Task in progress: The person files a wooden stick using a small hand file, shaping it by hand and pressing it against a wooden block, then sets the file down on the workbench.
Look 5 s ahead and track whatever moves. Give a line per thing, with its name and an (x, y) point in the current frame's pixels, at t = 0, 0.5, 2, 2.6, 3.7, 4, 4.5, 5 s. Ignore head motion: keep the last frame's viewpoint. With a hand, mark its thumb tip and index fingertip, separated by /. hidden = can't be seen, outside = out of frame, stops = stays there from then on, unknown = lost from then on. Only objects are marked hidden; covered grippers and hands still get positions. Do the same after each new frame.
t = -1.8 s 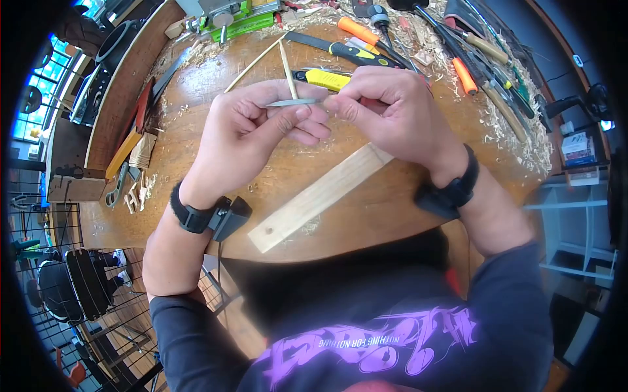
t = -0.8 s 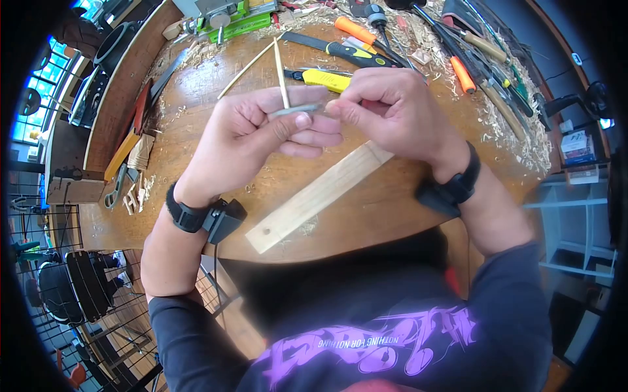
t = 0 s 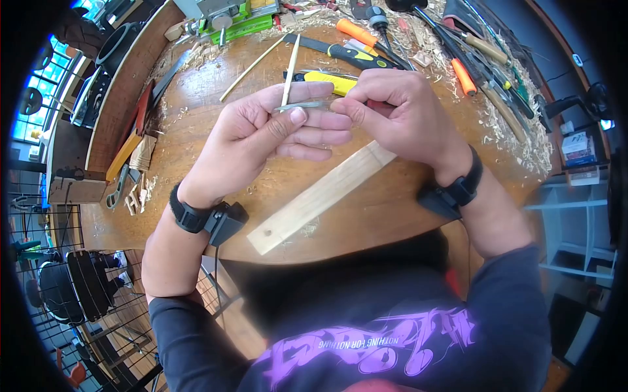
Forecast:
left hand: (303, 107)/(327, 85) (293, 110)/(325, 86) (297, 104)/(306, 88) (303, 111)/(316, 93) (299, 105)/(304, 88) (302, 111)/(305, 99) (308, 112)/(305, 104) (311, 114)/(308, 106)

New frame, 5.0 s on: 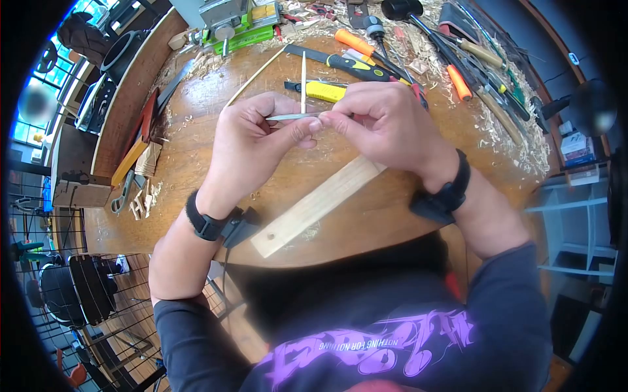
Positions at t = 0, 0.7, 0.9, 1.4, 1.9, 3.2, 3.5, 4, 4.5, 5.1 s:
short tapered wooden stick: (303, 84) (307, 78) (305, 78) (302, 77) (305, 76) (297, 78) (287, 77) (297, 79) (288, 77) (288, 74)
small red-handled hand file: (308, 116) (320, 104) stops
left hand: (311, 123)/(308, 115) (304, 117)/(305, 109) (299, 114)/(306, 107) (299, 114)/(304, 109) (301, 113)/(308, 106) (296, 115)/(307, 96) (297, 115)/(308, 97) (299, 115)/(310, 96) (299, 117)/(313, 95) (298, 113)/(313, 90)
right hand: (331, 121)/(339, 118) (340, 112)/(349, 113) (340, 110)/(349, 111) (339, 110)/(346, 108) (341, 109)/(348, 110) (340, 114)/(347, 113) (342, 113)/(349, 112) (341, 114)/(348, 113) (344, 115)/(349, 114) (346, 112)/(353, 110)

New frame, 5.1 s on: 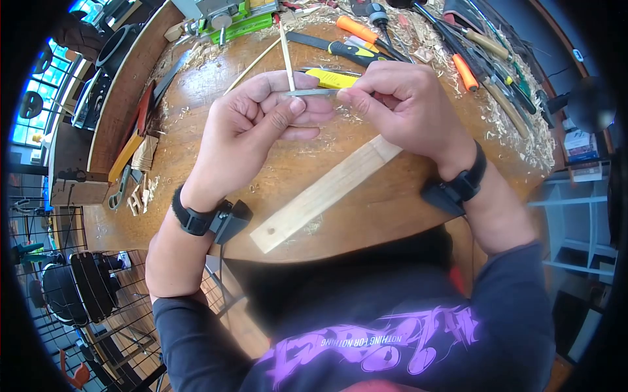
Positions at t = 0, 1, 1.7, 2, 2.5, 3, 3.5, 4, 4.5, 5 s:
short tapered wooden stick: (287, 60) (298, 64) (281, 66) (279, 70) (298, 70) (290, 63) (294, 64) (296, 70) (298, 71) (301, 66)
left hand: (298, 100)/(315, 76) (301, 106)/(318, 82) (298, 105)/(304, 97) (303, 106)/(307, 104) (303, 111)/(312, 104) (295, 102)/(305, 90) (298, 107)/(301, 98) (301, 112)/(292, 107) (300, 115)/(293, 109) (303, 109)/(300, 103)
right hand: (350, 99)/(357, 98) (343, 104)/(351, 103) (347, 100)/(353, 100) (344, 103)/(348, 103) (343, 104)/(351, 102) (349, 97)/(356, 98) (343, 102)/(353, 102) (342, 106)/(350, 104) (342, 108)/(348, 104) (335, 103)/(344, 100)

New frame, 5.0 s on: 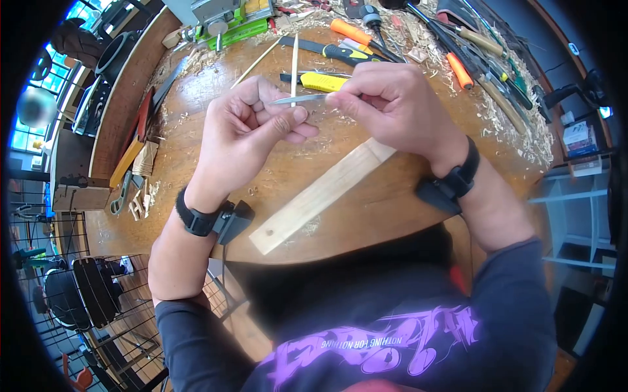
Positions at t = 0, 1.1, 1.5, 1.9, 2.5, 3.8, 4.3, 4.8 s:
small red-handled hand file: (314, 97) (318, 89) (310, 93) (324, 88) (313, 89) (319, 92) (322, 93) (316, 96)
left hand: (298, 112)/(295, 107) (287, 103)/(304, 101) (295, 105)/(313, 106) (285, 103)/(305, 106) (293, 106)/(311, 109) (291, 103)/(300, 93) (293, 103)/(300, 92) (295, 108)/(306, 101)
right hand: (329, 105)/(337, 102) (340, 96)/(346, 94) (335, 101)/(341, 98) (340, 96)/(346, 94) (339, 96)/(344, 93) (340, 100)/(346, 98) (343, 102)/(348, 102) (338, 104)/(342, 103)

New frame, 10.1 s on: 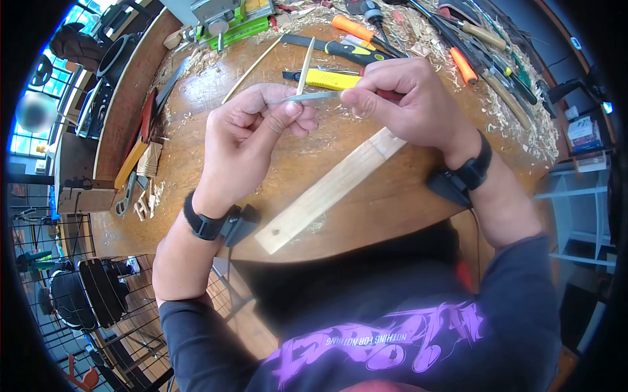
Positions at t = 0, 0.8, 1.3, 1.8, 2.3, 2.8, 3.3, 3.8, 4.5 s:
short tapered wooden stick: (305, 69) (305, 74) (303, 70) (301, 72) (296, 67) (302, 72) (315, 76) (311, 76) (311, 83)
left hand: (295, 108)/(306, 100) (302, 106)/(316, 109) (297, 103)/(315, 104) (303, 113)/(311, 96) (296, 108)/(301, 95) (300, 109)/(308, 94) (298, 113)/(312, 105) (296, 105)/(312, 105) (306, 114)/(313, 95)

